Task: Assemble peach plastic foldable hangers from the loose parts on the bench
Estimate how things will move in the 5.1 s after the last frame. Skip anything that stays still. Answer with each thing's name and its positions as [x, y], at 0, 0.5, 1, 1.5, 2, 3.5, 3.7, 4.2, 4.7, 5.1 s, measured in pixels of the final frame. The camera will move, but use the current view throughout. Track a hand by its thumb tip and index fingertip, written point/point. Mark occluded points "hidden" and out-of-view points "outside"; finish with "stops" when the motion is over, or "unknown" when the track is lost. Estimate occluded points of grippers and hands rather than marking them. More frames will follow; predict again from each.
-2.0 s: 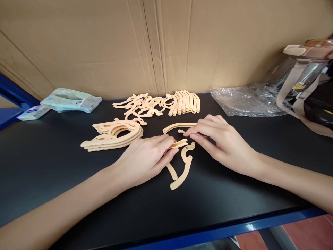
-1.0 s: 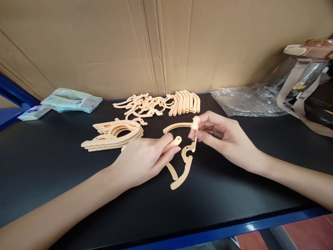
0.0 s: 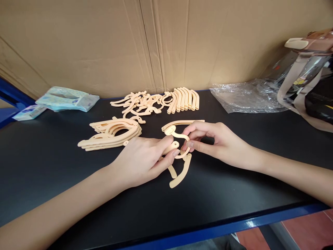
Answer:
peach plastic hanger hook: [188, 143] [188, 148] [187, 150] [190, 135] [190, 135] [190, 138] stops
left hand: [174, 148]/[159, 159] [176, 149]/[158, 161] [176, 151]/[166, 158] [177, 150]/[167, 156] [179, 151]/[170, 155] [182, 154]/[162, 161] [183, 153]/[161, 161] [182, 154]/[165, 158] [183, 155]/[163, 162] [183, 155]/[163, 162]
right hand: [184, 146]/[184, 142] [183, 149]/[182, 148] [184, 151]/[180, 151] [187, 136]/[186, 132] [185, 138]/[186, 133] [184, 140]/[185, 137] [184, 141]/[184, 136] [186, 142]/[182, 131] [187, 142]/[177, 127] [187, 142]/[187, 132]

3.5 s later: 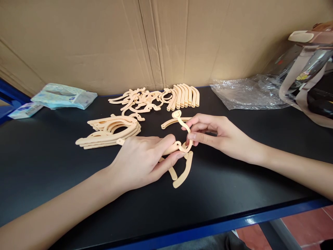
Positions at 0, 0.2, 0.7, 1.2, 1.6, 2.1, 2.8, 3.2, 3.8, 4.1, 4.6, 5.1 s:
right hand: [185, 137]/[185, 134] [185, 138]/[184, 133] [186, 139]/[182, 128] [188, 139]/[177, 124] [188, 139]/[188, 129] [188, 142]/[191, 146] [187, 156]/[190, 158] [186, 155]/[188, 158] [185, 153]/[187, 157] [185, 154]/[188, 159] [184, 155]/[188, 159] [183, 158]/[188, 160]

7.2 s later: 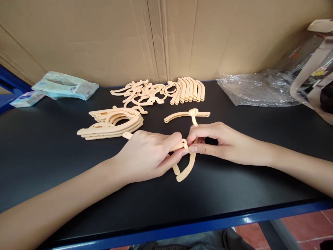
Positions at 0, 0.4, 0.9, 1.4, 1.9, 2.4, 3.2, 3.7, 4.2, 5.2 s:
peach plastic hanger hook: [197, 128] [197, 129] [198, 129] [198, 129] [198, 129] [198, 128] [200, 128] [201, 128] [200, 129] [202, 133]
right hand: [186, 152]/[191, 154] [185, 151]/[191, 155] [187, 150]/[192, 155] [186, 148]/[193, 153] [187, 149]/[192, 153] [186, 149]/[192, 154] [187, 149]/[192, 153] [185, 148]/[193, 153] [186, 149]/[194, 155] [187, 155]/[199, 157]

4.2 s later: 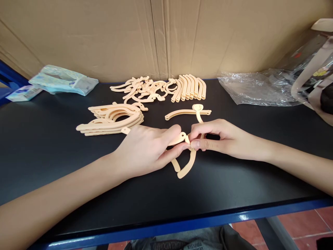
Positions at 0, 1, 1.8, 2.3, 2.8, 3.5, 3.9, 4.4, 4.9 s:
peach plastic hanger hook: [201, 126] [204, 130] [204, 127] [204, 130] [204, 127] [205, 127] [209, 134] [207, 137] [224, 107]
peach slotted hanger arm: [173, 141] [179, 145] [179, 143] [182, 151] [178, 141] [174, 142] [173, 138] [173, 140] [174, 143]
left hand: [188, 143]/[168, 147] [190, 147]/[174, 147] [188, 142]/[178, 141] [193, 153]/[181, 149] [189, 141]/[177, 139] [189, 143]/[173, 142] [187, 138]/[170, 137] [186, 139]/[170, 144] [187, 142]/[169, 147]
right hand: [187, 146]/[195, 152] [188, 151]/[200, 155] [190, 152]/[199, 154] [190, 158]/[197, 160] [190, 151]/[196, 155] [191, 145]/[191, 143] [194, 135]/[197, 144] [195, 138]/[179, 131] [197, 127]/[189, 142]

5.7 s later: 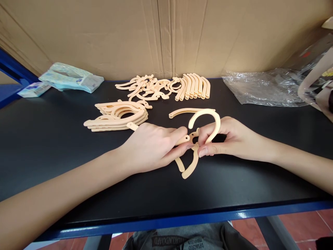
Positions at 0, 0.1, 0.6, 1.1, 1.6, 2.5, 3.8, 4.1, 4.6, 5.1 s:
peach plastic hanger hook: [215, 118] [214, 123] [211, 118] [214, 115] [213, 116] [197, 131] [208, 102] [202, 109] [203, 112] [202, 118]
peach slotted hanger arm: [178, 142] [178, 143] [178, 141] [178, 142] [180, 144] [180, 148] [183, 139] [186, 145] [175, 138] [173, 139]
left hand: [189, 142]/[174, 146] [189, 141]/[176, 145] [188, 140]/[173, 146] [189, 142]/[173, 148] [192, 144]/[176, 149] [189, 145]/[181, 143] [192, 144]/[181, 143] [195, 147]/[181, 149] [195, 146]/[185, 149] [191, 144]/[183, 150]
right hand: [196, 159]/[202, 157] [194, 158]/[200, 159] [192, 151]/[199, 150] [193, 150]/[197, 146] [192, 148]/[195, 146] [193, 153]/[198, 153] [196, 133]/[198, 134] [197, 140]/[201, 140] [199, 144]/[204, 142] [195, 149]/[203, 147]

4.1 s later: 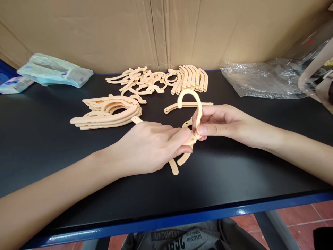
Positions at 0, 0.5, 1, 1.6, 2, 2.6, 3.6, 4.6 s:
peach plastic hanger hook: [198, 101] [200, 104] [199, 112] [185, 104] [200, 95] [197, 93] [199, 102] [199, 102]
peach slotted hanger arm: [182, 142] [170, 134] [168, 135] [180, 136] [176, 131] [171, 125] [172, 128] [172, 128]
peach notched hanger extension piece: [189, 149] [189, 149] [189, 149] [189, 149] [189, 149] [195, 147] [194, 135] [196, 127]
left hand: [191, 144]/[177, 146] [192, 143]/[181, 145] [188, 140]/[179, 146] [188, 137]/[177, 138] [186, 134]/[178, 131] [175, 126]/[173, 126] [174, 130]/[173, 131] [174, 129]/[173, 132]
right hand: [193, 136]/[198, 136] [196, 141]/[201, 138] [192, 145]/[200, 143] [195, 120]/[198, 130] [194, 119]/[196, 126] [193, 148]/[192, 149] [192, 151]/[183, 146] [193, 141]/[181, 140]

